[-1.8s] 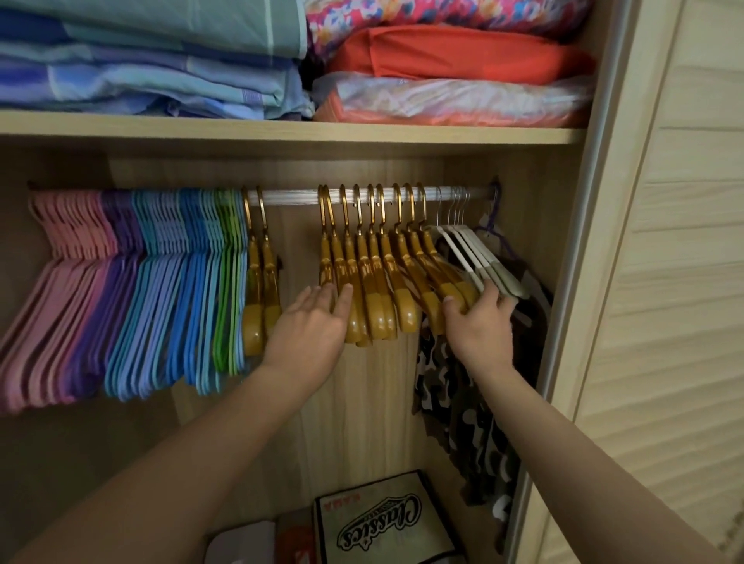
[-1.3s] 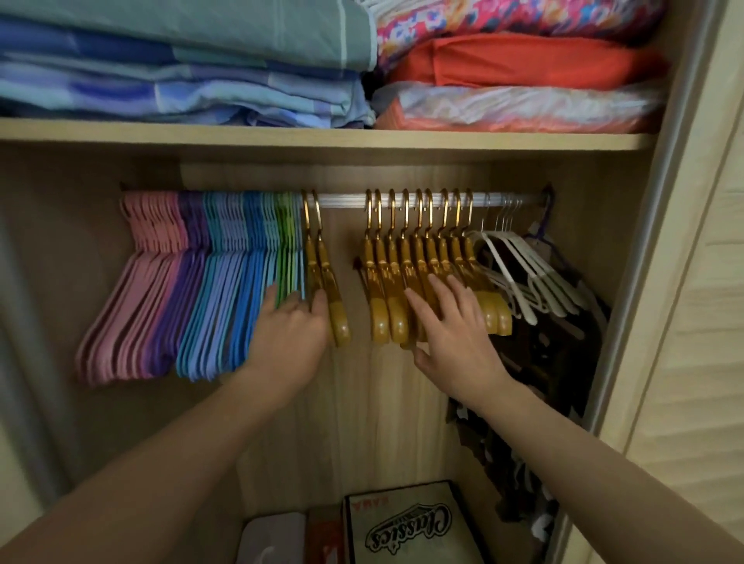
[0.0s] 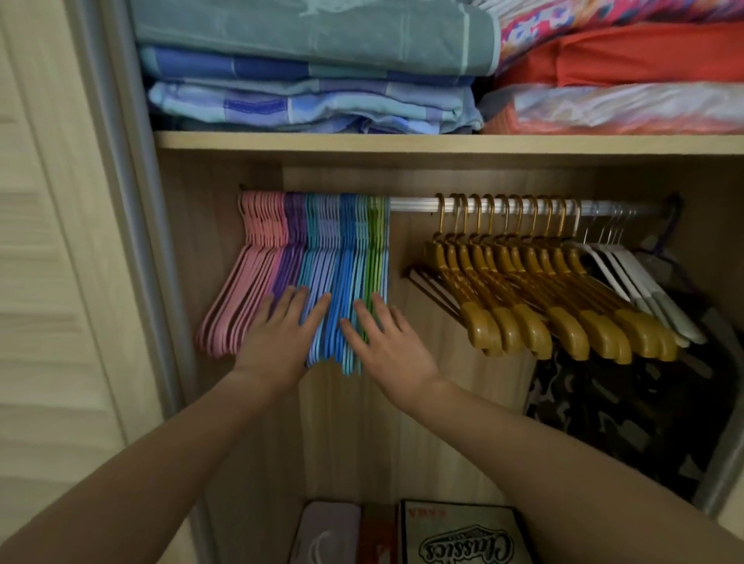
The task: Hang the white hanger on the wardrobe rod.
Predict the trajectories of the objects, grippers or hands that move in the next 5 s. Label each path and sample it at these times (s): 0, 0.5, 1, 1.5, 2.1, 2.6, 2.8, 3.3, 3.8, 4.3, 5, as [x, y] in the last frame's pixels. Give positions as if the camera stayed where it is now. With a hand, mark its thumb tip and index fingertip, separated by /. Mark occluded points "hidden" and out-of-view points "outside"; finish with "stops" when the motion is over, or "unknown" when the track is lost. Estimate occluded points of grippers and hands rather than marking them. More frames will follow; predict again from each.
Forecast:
bunch of blue and green plastic hangers: [345, 277] [363, 273] [381, 275] [373, 277] stops
bunch of pink and purple plastic hangers: [262, 273] [262, 273] [262, 273] [262, 273] [262, 273] [262, 273] [262, 273] [262, 273] [265, 271] [268, 274] [276, 273]
left hand: [313, 365]/[320, 295] [346, 345]/[351, 289] [349, 357]/[352, 282] [311, 344]/[343, 293] [367, 341]/[378, 290] [380, 344]/[394, 292] [363, 333]/[389, 291] [340, 332]/[361, 291] [296, 338]/[284, 302] [275, 296]/[261, 284] [281, 308]/[253, 282]
right hand: [369, 356]/[346, 308] [396, 343]/[389, 311] [409, 353]/[396, 300] [415, 350]/[400, 310] [396, 358]/[387, 305] [400, 357]/[400, 307] [406, 359]/[400, 309] [411, 352]/[393, 310] [413, 360]/[395, 315] [411, 360]/[393, 316] [413, 355]/[395, 307]

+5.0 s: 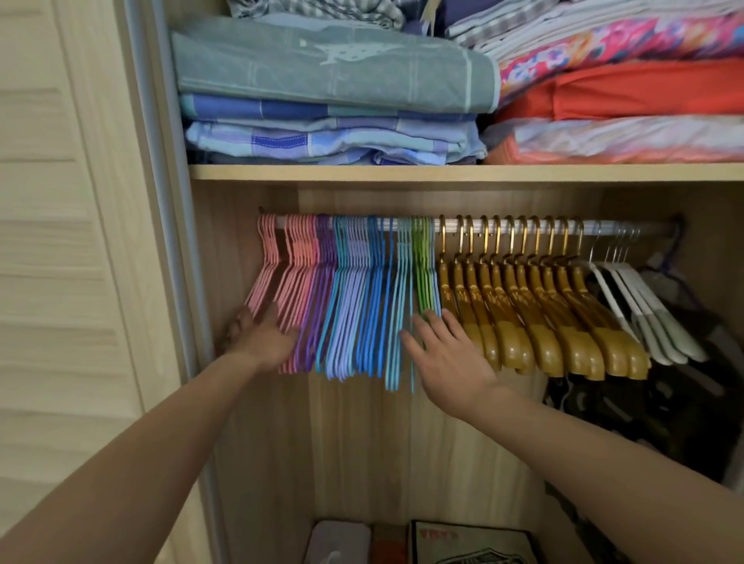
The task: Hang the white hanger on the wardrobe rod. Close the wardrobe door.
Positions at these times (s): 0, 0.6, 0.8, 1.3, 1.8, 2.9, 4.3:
bunch of blue and green plastic hangers: [381, 295] [377, 296] [382, 295] [397, 294] [386, 296] stops
louvered wooden sliding wardrobe door: [86, 291] [86, 291] [86, 291] [86, 291] [86, 291] outside outside
left hand: [297, 324]/[271, 300] [312, 304]/[303, 304] [378, 341]/[360, 312] [433, 432]/[413, 373] [313, 498]/[292, 438] [197, 288]/[95, 207] [195, 287]/[91, 207]
right hand: [423, 370]/[406, 324] [424, 366]/[401, 313] [426, 378]/[406, 326] [488, 392]/[474, 340] [483, 424]/[457, 362] [239, 360]/[224, 339] [256, 358]/[245, 315]

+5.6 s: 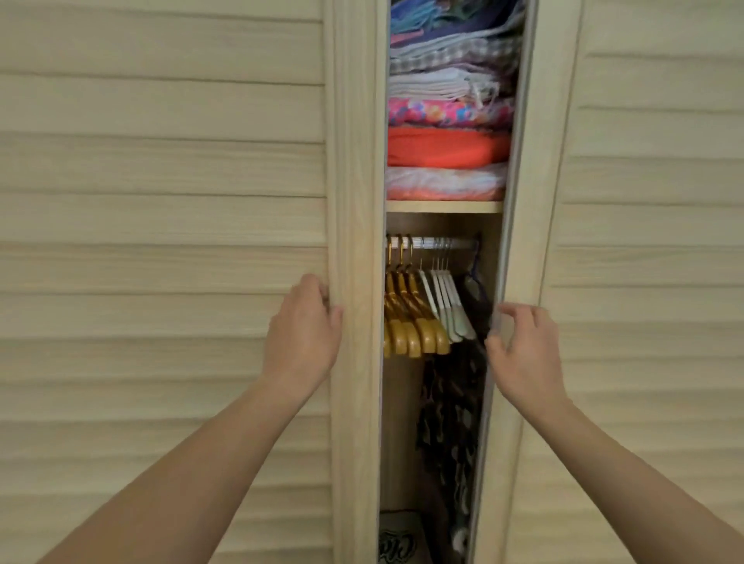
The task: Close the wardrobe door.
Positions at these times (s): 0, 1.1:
louvered wooden sliding wardrobe door: [192, 285] [381, 284]
left hand: [336, 302]/[326, 295] [531, 311]/[512, 325]
right hand: [494, 336]/[501, 310] [567, 328]/[573, 299]

